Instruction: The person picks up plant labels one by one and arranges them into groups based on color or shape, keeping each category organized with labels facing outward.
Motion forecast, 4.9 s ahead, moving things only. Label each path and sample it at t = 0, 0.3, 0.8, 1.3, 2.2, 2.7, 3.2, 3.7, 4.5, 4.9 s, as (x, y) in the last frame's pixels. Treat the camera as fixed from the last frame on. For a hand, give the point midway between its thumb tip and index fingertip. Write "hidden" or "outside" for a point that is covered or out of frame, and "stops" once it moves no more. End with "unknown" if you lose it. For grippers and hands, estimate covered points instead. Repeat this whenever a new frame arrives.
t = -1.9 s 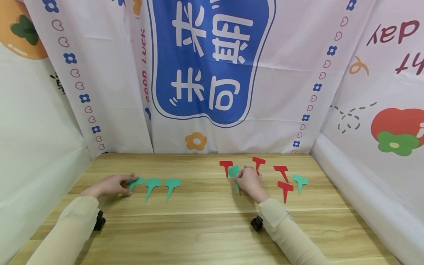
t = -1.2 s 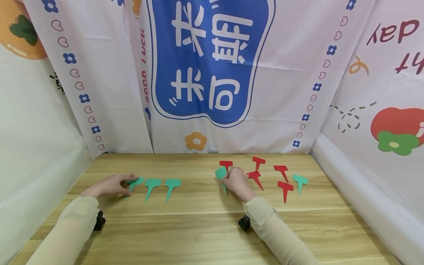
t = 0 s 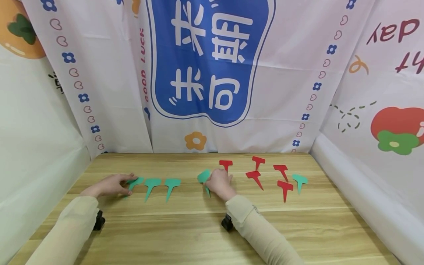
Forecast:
green T-shaped plant label: (205, 178) (202, 179) (198, 180) (194, 182) (191, 182) stops
right hand: (201, 185) (200, 185) (197, 183) (192, 182) (188, 185) (187, 186) (187, 186) (187, 187) (189, 186) (194, 181)

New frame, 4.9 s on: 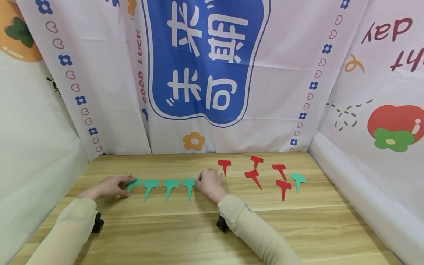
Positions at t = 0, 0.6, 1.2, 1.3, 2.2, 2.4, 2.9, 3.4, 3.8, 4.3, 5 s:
right hand: (192, 182) (204, 175) (220, 173) (223, 173) (249, 171) (255, 171) (267, 171) (279, 173) (288, 176) (295, 183) (296, 184)

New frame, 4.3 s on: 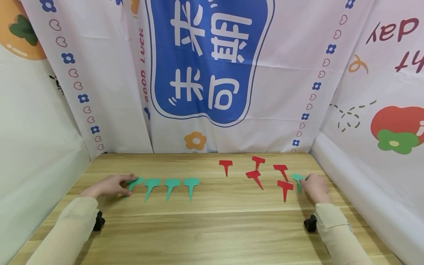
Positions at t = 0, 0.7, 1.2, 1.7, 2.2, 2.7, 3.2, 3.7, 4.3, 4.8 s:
right hand: (297, 184) (298, 185) (300, 184) (300, 184) (300, 184) (299, 185) (298, 184) (295, 184) (294, 181) (289, 179)

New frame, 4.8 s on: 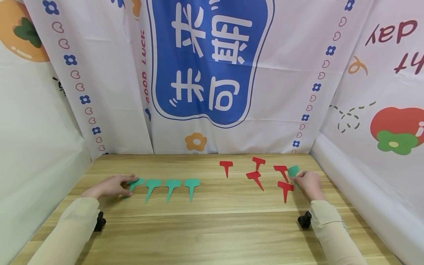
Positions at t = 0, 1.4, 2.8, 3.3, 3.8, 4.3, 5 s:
green T-shaped plant label: (294, 174) (275, 172) (256, 173) (247, 173) (239, 174) (231, 176) (221, 178)
right hand: (289, 180) (271, 177) (251, 178) (243, 178) (236, 181) (228, 182) (217, 184)

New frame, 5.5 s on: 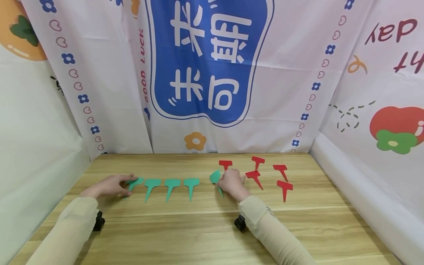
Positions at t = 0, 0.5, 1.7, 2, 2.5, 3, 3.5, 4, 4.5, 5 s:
right hand: (213, 185) (211, 186) (207, 186) (207, 186) (207, 186) (207, 185) (210, 180) (216, 174) (221, 173) (222, 171)

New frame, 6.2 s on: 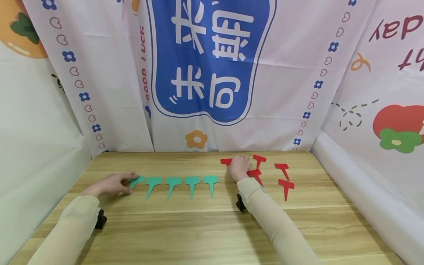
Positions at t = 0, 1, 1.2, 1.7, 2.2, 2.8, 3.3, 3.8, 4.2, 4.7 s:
red T-shaped plant label: (227, 163) (226, 162) (226, 162) (225, 162) (226, 161) (224, 161) (224, 160) (222, 162) (220, 163) (217, 166)
right hand: (226, 165) (226, 165) (226, 165) (227, 165) (226, 166) (222, 169) (220, 168) (221, 169) (219, 171) (214, 175)

